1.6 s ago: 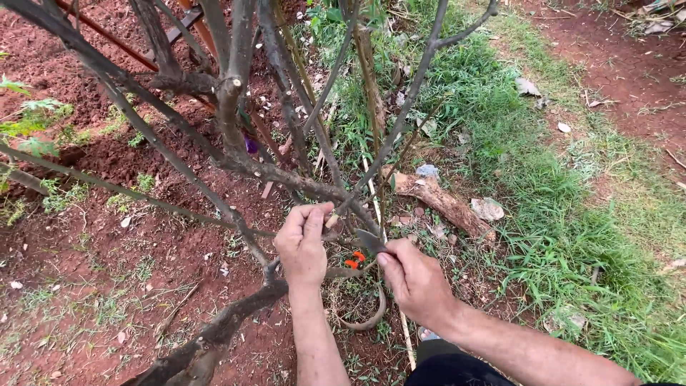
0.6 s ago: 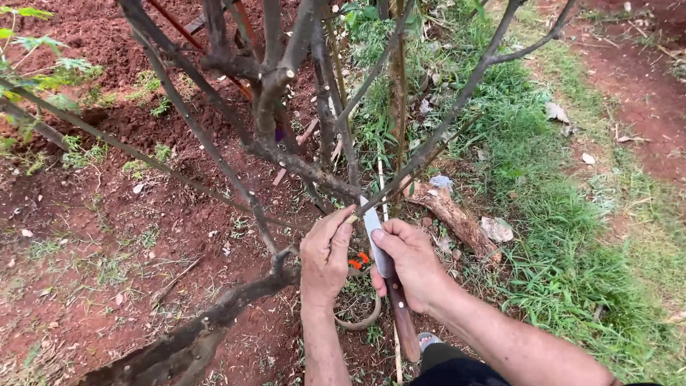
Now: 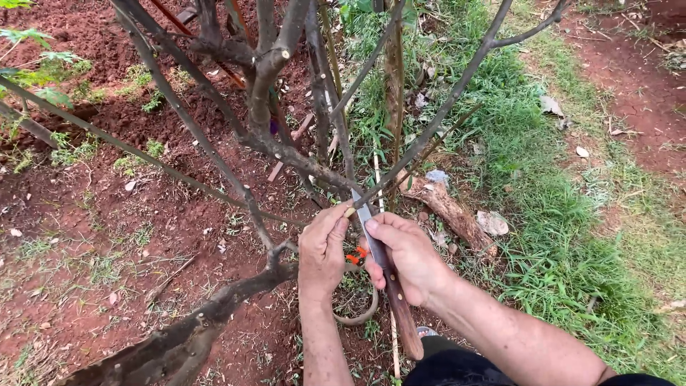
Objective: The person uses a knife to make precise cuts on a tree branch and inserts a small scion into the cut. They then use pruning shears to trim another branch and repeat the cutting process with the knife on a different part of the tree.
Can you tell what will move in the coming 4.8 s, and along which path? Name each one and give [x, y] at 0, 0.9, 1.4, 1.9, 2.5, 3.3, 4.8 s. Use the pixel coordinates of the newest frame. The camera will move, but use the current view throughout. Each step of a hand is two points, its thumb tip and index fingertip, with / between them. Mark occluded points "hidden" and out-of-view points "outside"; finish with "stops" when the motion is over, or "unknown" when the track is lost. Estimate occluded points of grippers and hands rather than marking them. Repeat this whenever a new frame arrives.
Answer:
knife with brown wooden handle: [386, 271] [347, 186] [344, 197] [343, 201] stops
left hand: [341, 216]/[354, 204] [344, 213]/[352, 202] [338, 214]/[347, 208] [347, 212]/[348, 204] [345, 212]/[348, 205] [354, 214]/[348, 210] [349, 212]/[342, 211]
right hand: [369, 222]/[366, 230] [353, 183]/[336, 184] [346, 195]/[333, 194] [344, 199]/[333, 200] [351, 200]/[338, 204] [353, 199]/[344, 203] [342, 211]/[346, 215]

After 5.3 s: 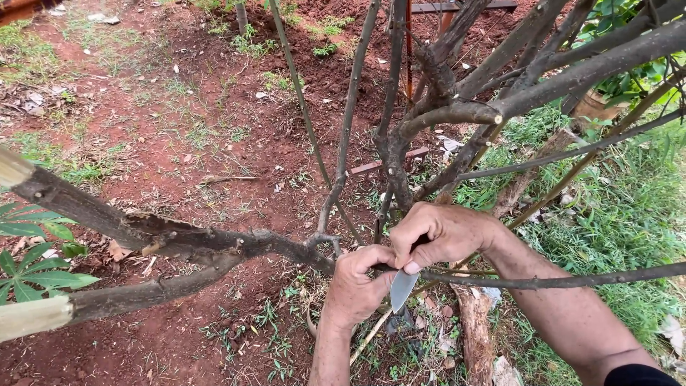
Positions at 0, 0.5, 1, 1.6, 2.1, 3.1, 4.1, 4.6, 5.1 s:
knife with brown wooden handle: [411, 270] [403, 269] [403, 243] [417, 235] [405, 258] [425, 265] [412, 322] [403, 342] [384, 344]
left hand: [409, 273]/[400, 266] [410, 274]/[403, 263] [410, 272]/[407, 261] [417, 262]/[422, 257] [400, 272]/[402, 259] [397, 272]/[401, 261] [389, 269]/[401, 261] [390, 274]/[406, 269] [387, 273]/[400, 267]
right hand: [408, 271]/[402, 275] [399, 269]/[393, 269] [408, 241]/[403, 243] [423, 234]/[414, 230] [407, 256]/[401, 250] [421, 257]/[419, 254] [414, 283]/[411, 283] [419, 293]/[415, 298] [400, 297]/[396, 303]

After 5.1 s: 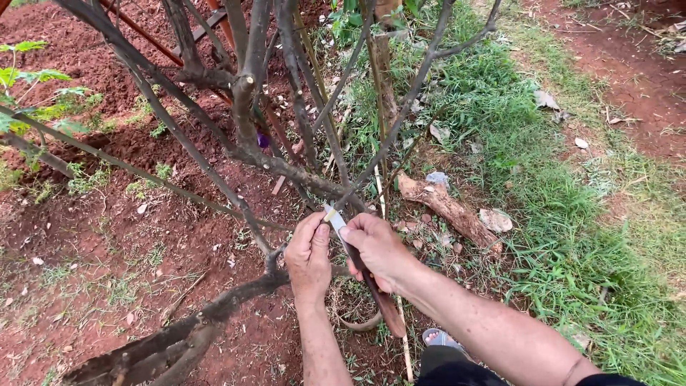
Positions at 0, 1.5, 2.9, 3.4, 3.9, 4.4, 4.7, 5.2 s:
knife with brown wooden handle: [362, 268] [368, 231] [377, 272] [370, 279] [365, 228] [356, 224] [356, 220] [387, 219]
left hand: [321, 226]/[327, 214] [313, 223]/[328, 211] [315, 228]/[325, 211] [316, 228]/[324, 211] [317, 229]/[325, 213] [316, 230]/[325, 213] [317, 229]/[325, 212] [350, 217]/[339, 201]
right hand: [344, 231]/[346, 237] [363, 233]/[370, 233] [356, 234]/[359, 236] [349, 235]/[352, 237] [364, 233]/[367, 233] [353, 225]/[353, 221] [353, 224]/[353, 217] [380, 201]/[371, 198]

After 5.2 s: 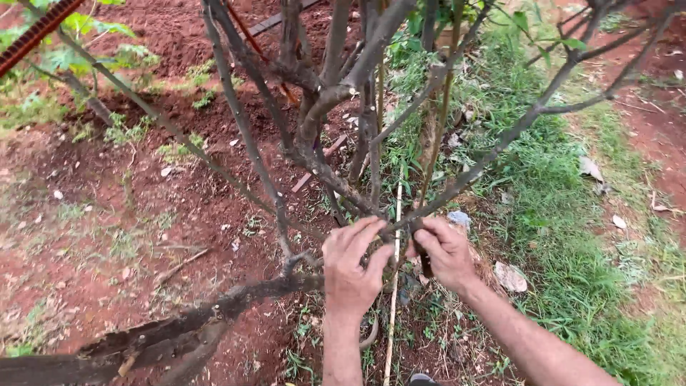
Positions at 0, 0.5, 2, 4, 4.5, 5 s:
knife with brown wooden handle: [422, 255] [378, 214] [375, 240] [509, 301] [457, 285] [423, 280]
left hand: [390, 245]/[383, 225] [375, 240]/[373, 224] [371, 251]/[373, 231] [341, 347]/[339, 377] outside [361, 245]/[360, 231]
right hand: [419, 234]/[410, 228] [382, 213]/[373, 216] [372, 248]/[366, 256] [504, 298]/[505, 303] [443, 278]/[439, 281] [392, 238]/[391, 244]

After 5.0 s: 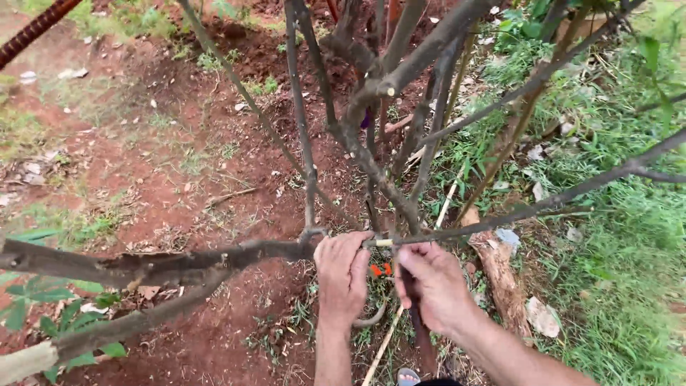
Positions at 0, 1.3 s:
knife with brown wooden handle: [415, 306] [409, 289]
right hand: [398, 253]/[395, 258] [407, 302]/[415, 269]

